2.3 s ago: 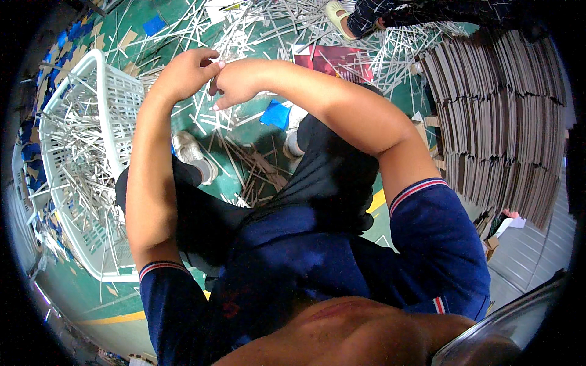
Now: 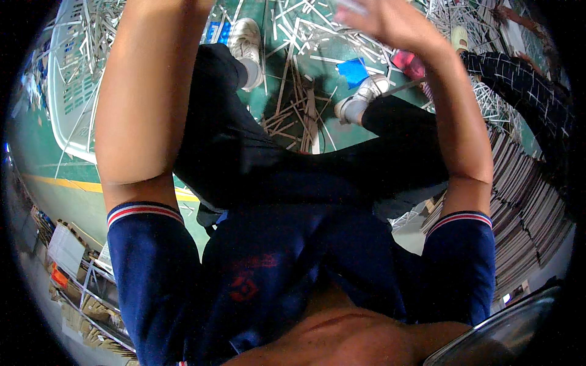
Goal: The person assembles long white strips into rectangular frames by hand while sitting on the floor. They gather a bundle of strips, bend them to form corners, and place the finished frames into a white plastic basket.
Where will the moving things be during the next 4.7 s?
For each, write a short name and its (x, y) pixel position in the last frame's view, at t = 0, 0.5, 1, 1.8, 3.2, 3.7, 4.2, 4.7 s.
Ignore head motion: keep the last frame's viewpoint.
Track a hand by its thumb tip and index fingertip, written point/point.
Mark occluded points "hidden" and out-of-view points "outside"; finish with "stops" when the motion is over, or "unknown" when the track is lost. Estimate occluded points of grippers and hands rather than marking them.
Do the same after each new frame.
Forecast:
bundle of long white strips: hidden (324, 97) hidden hidden (265, 14) (263, 5) outside outside

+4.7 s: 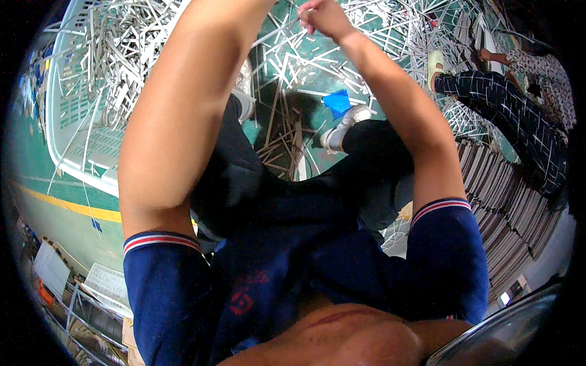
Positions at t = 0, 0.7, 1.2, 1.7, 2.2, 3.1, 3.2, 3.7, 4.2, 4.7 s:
bundle of long white strips: (270, 32) (276, 24) (294, 30) (313, 35) (359, 77) (354, 33) (354, 27) (386, 59) (419, 57) (422, 82)
left hand: outside outside outside outside/(399, 3) (434, 33)/(412, 28) outside outside outside (421, 6)/(402, 17) (434, 99)/(432, 98)
right hand: (299, 11)/(293, 14) outside (389, 19)/outside (416, 1)/(415, 13) outside/(471, 8) (346, 31)/outside (344, 28)/outside outside (474, 4)/(464, 8) (484, 11)/(475, 15)

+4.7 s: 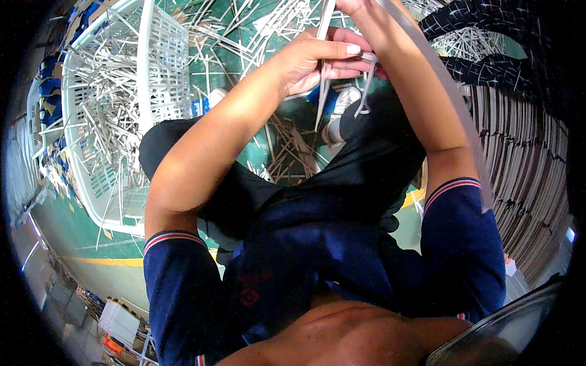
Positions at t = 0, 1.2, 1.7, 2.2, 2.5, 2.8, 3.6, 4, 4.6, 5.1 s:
bundle of long white strips: (330, 37) (311, 54) (258, 8) (264, 21) (253, 10) (243, 21) (90, 59) hidden hidden hidden
left hand: (352, 44)/(362, 45) outside outside outside outside outside (107, 47)/(90, 64) (139, 6)/(135, 10) unknown
right hand: outside (226, 13)/(214, 1) outside outside (222, 23)/(229, 31) (235, 45)/(242, 30) (223, 40)/(218, 29) (267, 47)/(269, 23) (234, 61)/(236, 49) (275, 105)/(275, 101)

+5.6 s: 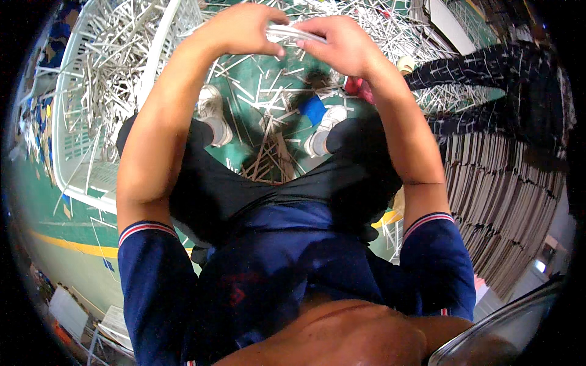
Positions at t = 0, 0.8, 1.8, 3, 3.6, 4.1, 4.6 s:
bundle of long white strips: (291, 34) (314, 22) (229, 12) (299, 28) (195, 17) outside outside
left hand: (273, 56)/(279, 26) (364, 5)/(352, 20) outside outside outside (262, 8)/(255, 9) outside
right hand: (300, 46)/(293, 33) outside (235, 72)/(228, 38) outside (297, 15)/(297, 7) (282, 6)/outside outside

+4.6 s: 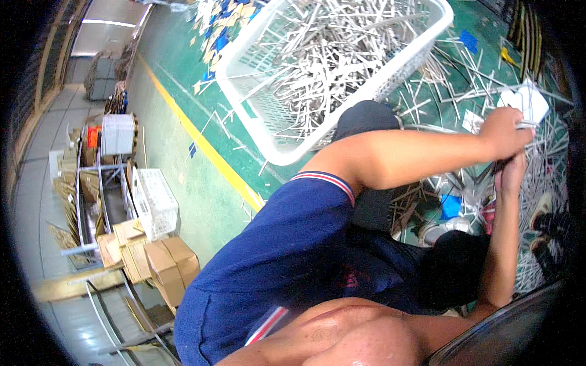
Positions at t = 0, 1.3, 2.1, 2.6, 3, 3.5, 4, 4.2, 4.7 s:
bundle of long white strips: (522, 128) (507, 193) (493, 118) (482, 51) (486, 65) (518, 94) (506, 120) (498, 122) (471, 66)
left hand: (532, 139)/(519, 134) (523, 196)/(517, 182) (521, 76)/(508, 70) (534, 101)/(528, 94) (509, 88)/(513, 96) (499, 57)/(510, 71) (510, 62)/(510, 80) (514, 95)/(506, 98) (459, 5)/outside
right hand: (520, 143)/(514, 131) (560, 161)/(551, 150) (566, 131)/(553, 122) (544, 121)/(507, 86) (539, 117)/(523, 100) (550, 120)/(545, 112) (509, 125)/(511, 107) (493, 139)/(499, 124) (487, 127)/(506, 100)

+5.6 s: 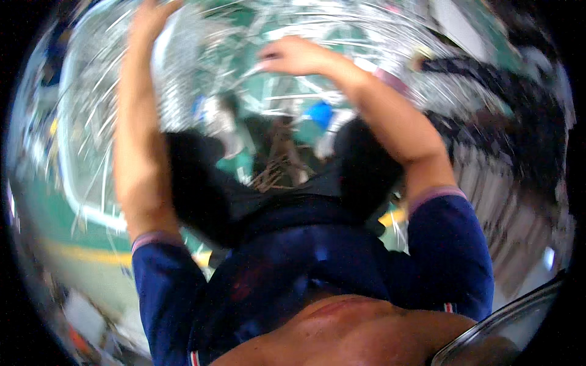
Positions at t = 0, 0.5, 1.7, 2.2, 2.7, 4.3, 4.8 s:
left hand: (177, 1)/outside (182, 2)/outside (236, 8)/(234, 8) outside unknown
right hand: (258, 70)/(261, 61) (271, 70)/(284, 65) (286, 69)/(290, 59) (283, 68)/(287, 56) (285, 68)/(289, 57) (294, 64)/(293, 54) (284, 60)/(287, 49)

